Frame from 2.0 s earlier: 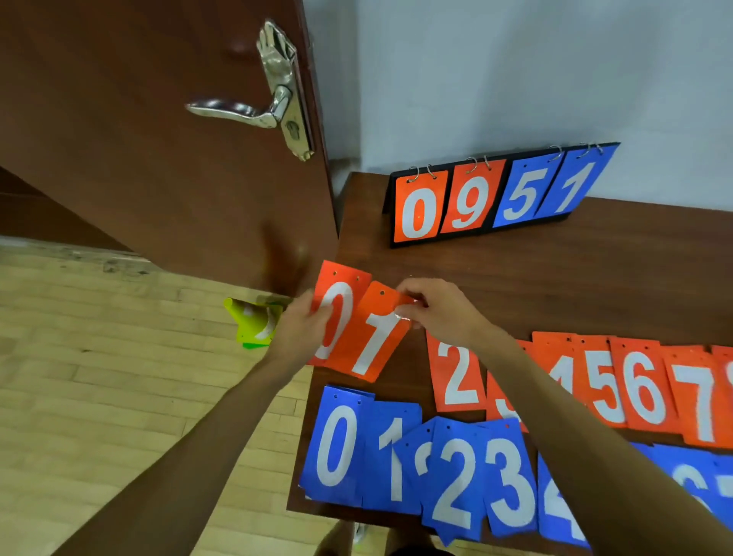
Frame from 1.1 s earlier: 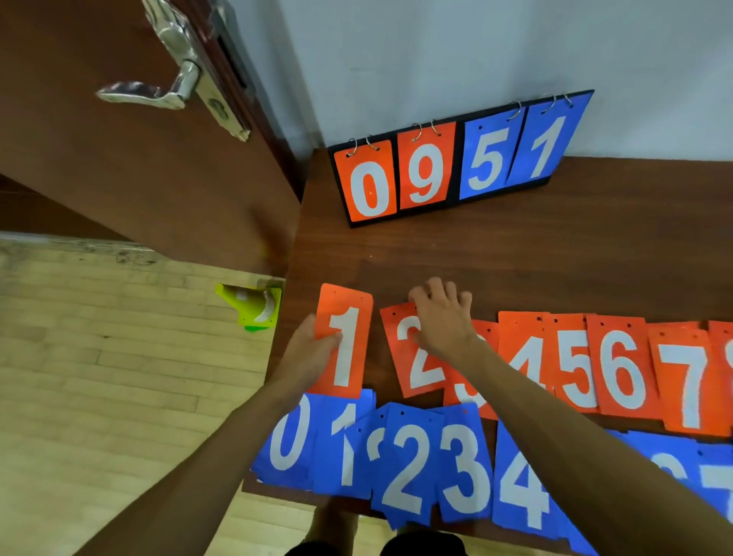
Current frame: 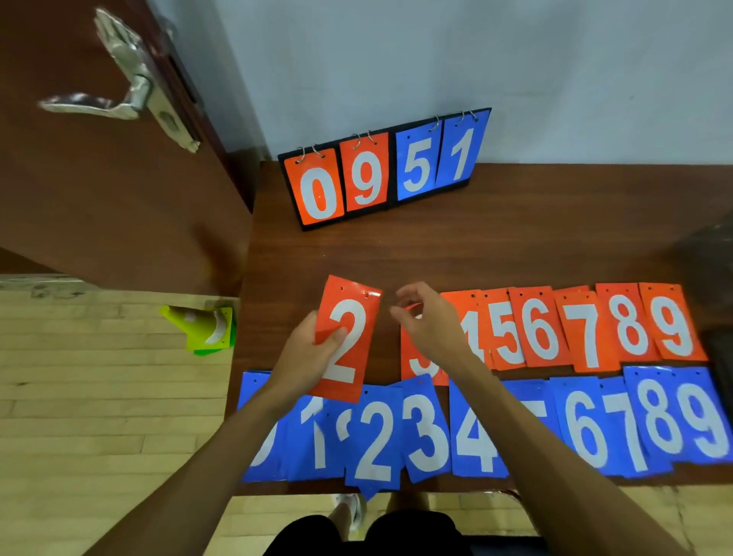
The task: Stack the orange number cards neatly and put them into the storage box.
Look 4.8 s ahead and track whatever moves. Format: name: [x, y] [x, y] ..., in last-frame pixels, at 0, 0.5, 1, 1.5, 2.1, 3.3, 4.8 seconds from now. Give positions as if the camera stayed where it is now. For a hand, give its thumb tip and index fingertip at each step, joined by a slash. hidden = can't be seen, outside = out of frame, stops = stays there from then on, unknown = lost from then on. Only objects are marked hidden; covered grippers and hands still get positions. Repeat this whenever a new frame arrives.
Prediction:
stack of orange number cards: [344, 338] [378, 322] [336, 299] [388, 340] [418, 312] [438, 329] [486, 287]
orange number 2 cards: [344, 338] [379, 321] [338, 300] hidden hidden hidden hidden
orange number 3 cards: [419, 355] [413, 343] [414, 310] [393, 354] [421, 312] hidden hidden
orange number 4 cards: [468, 327] [468, 327] [468, 327] [468, 327] [464, 337] [443, 338] [489, 290]
orange number 5 cards: [503, 329] [503, 329] [503, 329] [503, 329] [503, 329] [503, 329] [539, 296]
left hand: [346, 321]/[335, 307] [379, 303]/[366, 295] [334, 289]/[319, 278] [401, 324]/[388, 304] [417, 296]/[404, 294] [444, 303]/[429, 297] [488, 278]/[483, 271]
right hand: [392, 307]/[397, 290] [415, 332]/[417, 292] [420, 278]/[415, 269] [406, 309]/[414, 293] [466, 325]/[454, 281] [456, 293]/[448, 275] [529, 261]/[524, 260]

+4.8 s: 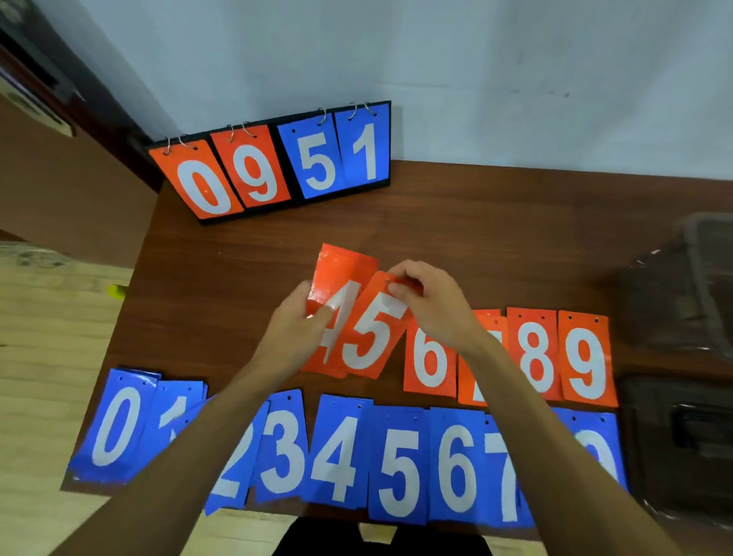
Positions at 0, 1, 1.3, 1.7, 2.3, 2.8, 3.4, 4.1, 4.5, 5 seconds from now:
stack of orange number cards: [336, 307] [377, 338] [350, 322] [404, 348] [428, 357] [421, 355] [451, 326] [507, 353] [468, 337] [514, 321]
orange number 5 cards: [374, 326] [377, 340] [351, 323] hidden hidden hidden hidden hidden hidden hidden
orange number 6 cards: [431, 359] [421, 347] [431, 339] [408, 353] [427, 357] [421, 357] [451, 326] hidden hidden hidden
orange number 7 cards: [483, 358] [483, 358] [483, 358] [483, 358] [483, 358] [474, 359] [487, 354] [514, 358] [473, 342] [522, 328]
orange number 8 cards: [534, 354] [534, 354] [534, 354] [534, 354] [534, 354] [534, 354] [534, 354] [531, 355] [529, 355] [557, 351]
left hand: [336, 298]/[338, 289] [378, 323]/[361, 312] [352, 309]/[332, 297] [397, 324]/[398, 319] [426, 341]/[412, 332] [416, 342]/[401, 330] [448, 310]/[444, 300] [516, 339]/[490, 319] [467, 321]/[453, 306] [511, 302]/[512, 297]
right hand: [390, 282]/[382, 280] [427, 337]/[425, 293] [429, 308]/[418, 300] [424, 316]/[426, 297] [502, 346]/[480, 292] [486, 337]/[472, 307] [496, 306]/[476, 290] [536, 340]/[535, 303] [541, 314]/[531, 301] [584, 301]/[584, 295]

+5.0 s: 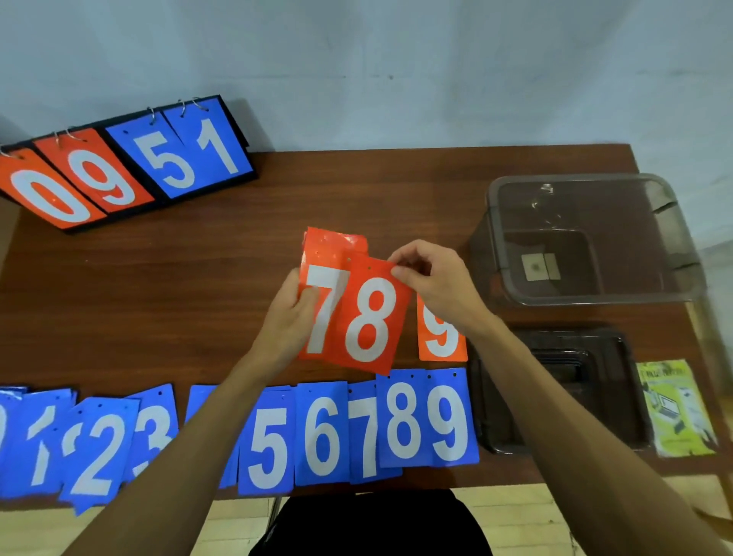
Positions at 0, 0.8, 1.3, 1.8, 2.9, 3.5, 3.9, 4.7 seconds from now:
stack of orange number cards: [329, 292] [365, 316] [306, 298] [345, 308] [350, 272] [369, 268] [372, 268] [345, 280]
orange number 8 cards: [369, 315] [365, 319] [306, 302] hidden hidden hidden hidden hidden
orange number 9 cards: [441, 331] [438, 336] [402, 306] [347, 309] hidden hidden hidden hidden
left hand: [321, 275]/[327, 271] [368, 304]/[356, 287] [307, 283]/[292, 268] [344, 286]/[335, 276] [327, 251]/[311, 248] [344, 263]/[336, 253] [349, 245]/[345, 247] [325, 267]/[312, 247]
right hand: [391, 267]/[389, 261] [428, 312]/[431, 278] [396, 267]/[388, 260] [341, 265]/[350, 248] [371, 269]/[370, 242] [407, 256]/[412, 249] [404, 254]/[413, 246] [365, 259]/[362, 258]

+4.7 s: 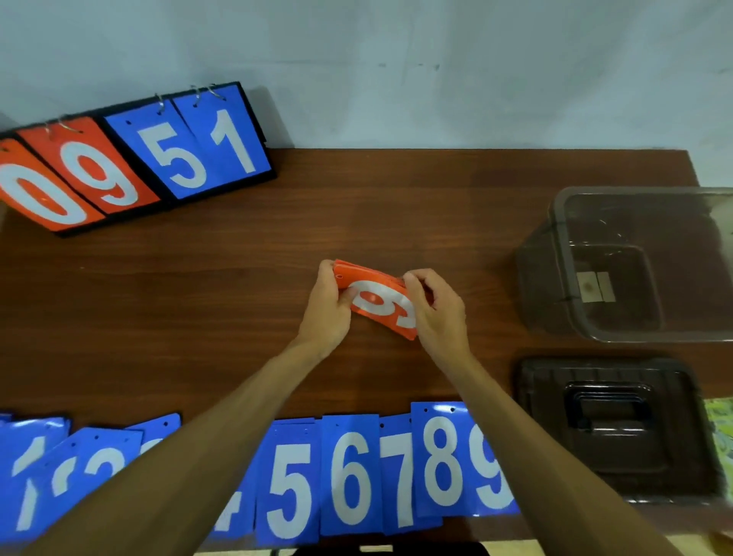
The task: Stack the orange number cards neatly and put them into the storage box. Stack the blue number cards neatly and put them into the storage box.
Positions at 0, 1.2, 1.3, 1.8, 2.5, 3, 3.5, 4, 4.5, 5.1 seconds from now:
stack of orange number cards: [379, 299] [610, 259] [612, 258] [537, 281] [546, 273] stops
blue number 1 cards: [27, 476] [27, 476] [27, 476] [27, 476] [27, 476] [27, 476] [27, 476] [27, 476] [45, 472] outside
left hand: [358, 285]/[341, 260] [669, 262]/[616, 235] [661, 260]/[620, 250] [564, 265]/[548, 241] [384, 330]/[390, 320] [99, 417]/[105, 397] [31, 415]/[36, 393] outside outside outside
right hand: [407, 278]/[401, 277] [694, 272]/[676, 248] [695, 268]/[679, 249] [586, 283]/[582, 273] [478, 276]/[458, 272] [193, 391]/[207, 361] [98, 394]/[120, 365] outside/[26, 405] [32, 441]/[51, 413] outside

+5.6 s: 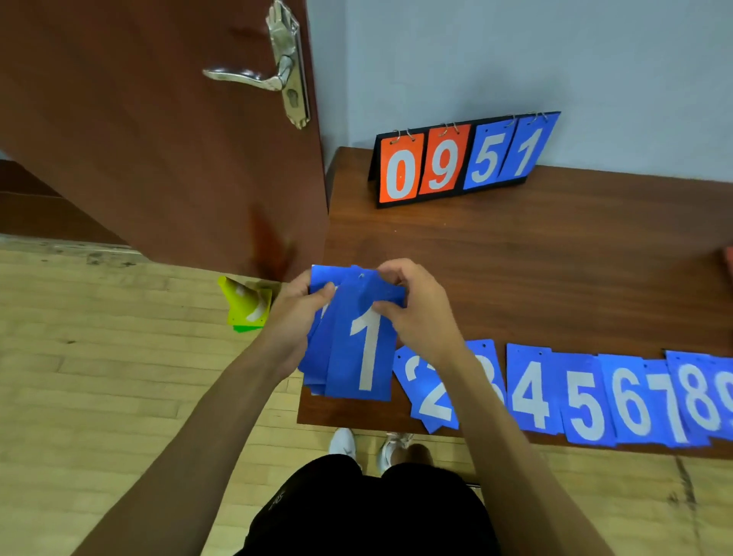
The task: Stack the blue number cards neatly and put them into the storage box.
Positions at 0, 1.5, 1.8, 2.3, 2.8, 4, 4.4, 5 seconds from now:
stack of blue number cards: [332, 330] [341, 371] [334, 378] [327, 379] [357, 330] [420, 339] [449, 344] [486, 365]
blue number 1 cards: [364, 337] [348, 370] [339, 378] [331, 381] [361, 337] hidden hidden hidden
blue number 2 cards: [432, 393] [414, 381] [417, 384] [405, 395] [405, 351] [428, 341] [454, 347] hidden
blue number 3 cards: [484, 369] [484, 369] [484, 369] [484, 369] [484, 369] [482, 355] [481, 357] [503, 366]
left hand: [333, 281]/[346, 276] [335, 344]/[327, 339] [326, 351]/[319, 346] [317, 353]/[309, 347] [351, 311]/[355, 298] [420, 310]/[415, 303] [446, 313]/[457, 307] [492, 337]/[492, 327]
right hand: [377, 302]/[376, 274] [425, 352]/[413, 328] [418, 351]/[395, 337] [402, 361]/[393, 340] [422, 306]/[399, 294] [486, 322]/[477, 319] [499, 315]/[492, 308] [535, 365]/[528, 331]

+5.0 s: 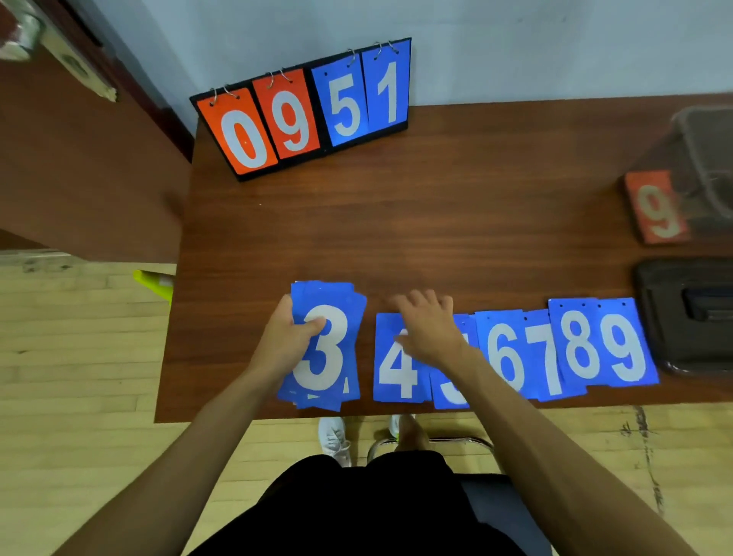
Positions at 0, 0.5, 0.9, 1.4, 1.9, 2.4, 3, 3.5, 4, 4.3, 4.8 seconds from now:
stack of blue number cards: [323, 344] [338, 327] [294, 313] [339, 327] [407, 345] [383, 342] [395, 322] [478, 339] [440, 334] [405, 326] [395, 318]
blue number 3 cards: [322, 346] [343, 325] [293, 314] hidden hidden hidden hidden hidden hidden hidden hidden
blue number 4 cards: [400, 360] [397, 352] [366, 322] [339, 335] [414, 348] [391, 345] [401, 326] hidden hidden hidden hidden
blue number 5 cards: [454, 378] [454, 378] [454, 378] [454, 378] [454, 378] [449, 336] [452, 320] [496, 341] [453, 336] [415, 330] [402, 321]
blue number 6 cards: [504, 353] [504, 353] [504, 353] [504, 353] [504, 353] [504, 353] [504, 353] [504, 353] [487, 360] [467, 339] [453, 308]
blue number 7 cards: [545, 355] [545, 355] [545, 355] [545, 355] [545, 355] [545, 355] [545, 355] [545, 355] [545, 355] [528, 337] [525, 338]
left hand: [323, 314]/[318, 304] [334, 301]/[324, 291] [290, 286]/[283, 274] [342, 297]/[329, 273] [401, 319]/[388, 305] [375, 315]/[358, 303] [391, 292]/[390, 285] [476, 308]/[461, 294] [438, 307]/[419, 296] [402, 300]/[387, 287] [390, 294]/[380, 282]
right hand: [398, 333]/[395, 298] [399, 328]/[394, 305] [379, 283]/[366, 280] [352, 283]/[352, 267] [462, 348]/[450, 312] [457, 309]/[443, 292] [456, 279]/[450, 276] [513, 290]/[509, 276] [496, 334]/[486, 307] [480, 311]/[470, 299] [475, 276]/[473, 267]

